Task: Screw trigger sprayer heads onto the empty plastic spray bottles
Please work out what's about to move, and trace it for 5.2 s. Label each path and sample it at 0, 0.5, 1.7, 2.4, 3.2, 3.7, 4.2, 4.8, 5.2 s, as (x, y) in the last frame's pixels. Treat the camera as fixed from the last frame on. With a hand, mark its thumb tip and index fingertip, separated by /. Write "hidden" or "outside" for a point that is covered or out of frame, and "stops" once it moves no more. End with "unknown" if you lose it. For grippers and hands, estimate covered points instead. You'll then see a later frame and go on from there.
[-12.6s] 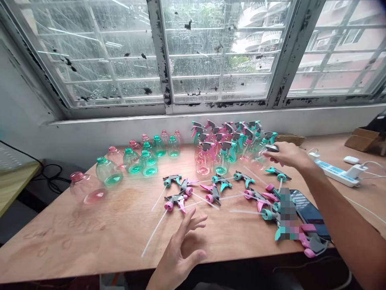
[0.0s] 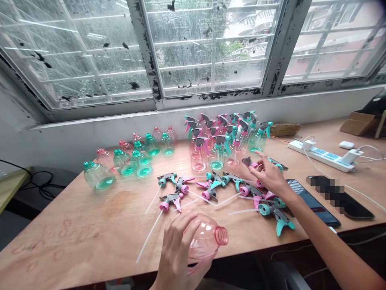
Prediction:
translucent pink spray bottle: (202, 237) (198, 233) (197, 230) (199, 230) (204, 230) (204, 233) stops
pink and grey trigger sprayer: (252, 164) (296, 170) (238, 214) (242, 225) (245, 221) (246, 223) (248, 225) (247, 224) (248, 221)
left hand: (207, 244)/(200, 221) (205, 238)/(202, 217) (200, 252)/(183, 204) (199, 252)/(183, 201) (199, 251)/(186, 203) (197, 255)/(187, 208) (196, 259)/(187, 210) (194, 257)/(187, 211) (196, 255)/(185, 206)
right hand: (250, 168)/(250, 157) (295, 197)/(330, 166) (227, 226)/(227, 218) (227, 238)/(228, 231) (229, 229)/(229, 218) (230, 233)/(228, 225) (230, 233)/(229, 224) (230, 232)/(230, 225) (231, 227)/(231, 220)

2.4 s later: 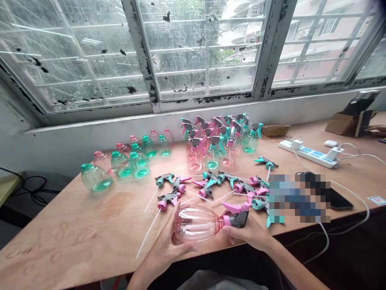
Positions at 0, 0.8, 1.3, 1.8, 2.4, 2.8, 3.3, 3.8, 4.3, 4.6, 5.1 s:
left hand: (197, 244)/(181, 199) (196, 243)/(183, 200) (195, 247)/(185, 205) (194, 251)/(185, 207) (192, 249)/(184, 208) (194, 247)/(183, 203) (194, 249)/(182, 203) (193, 248)/(180, 203) (194, 252)/(181, 205) (194, 250)/(182, 207) (196, 255)/(182, 206)
right hand: (222, 230)/(223, 225) (224, 222)/(224, 213) (225, 225)/(224, 219) (225, 225)/(225, 218) (225, 224)/(226, 219) (226, 220)/(226, 215) (224, 224)/(223, 216) (224, 223)/(224, 221) (225, 224)/(223, 218) (224, 225)/(223, 221) (225, 224)/(222, 218)

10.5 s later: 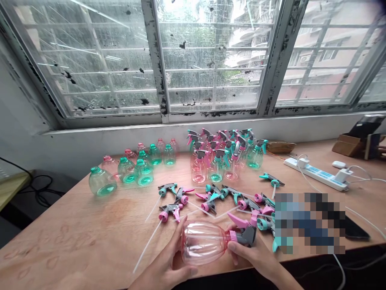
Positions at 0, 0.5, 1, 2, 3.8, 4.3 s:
right hand: (229, 242)/(226, 234) (228, 241)/(224, 233) (228, 240)/(223, 229) (229, 242)/(227, 237) (231, 238)/(234, 250) (230, 237)/(236, 249)

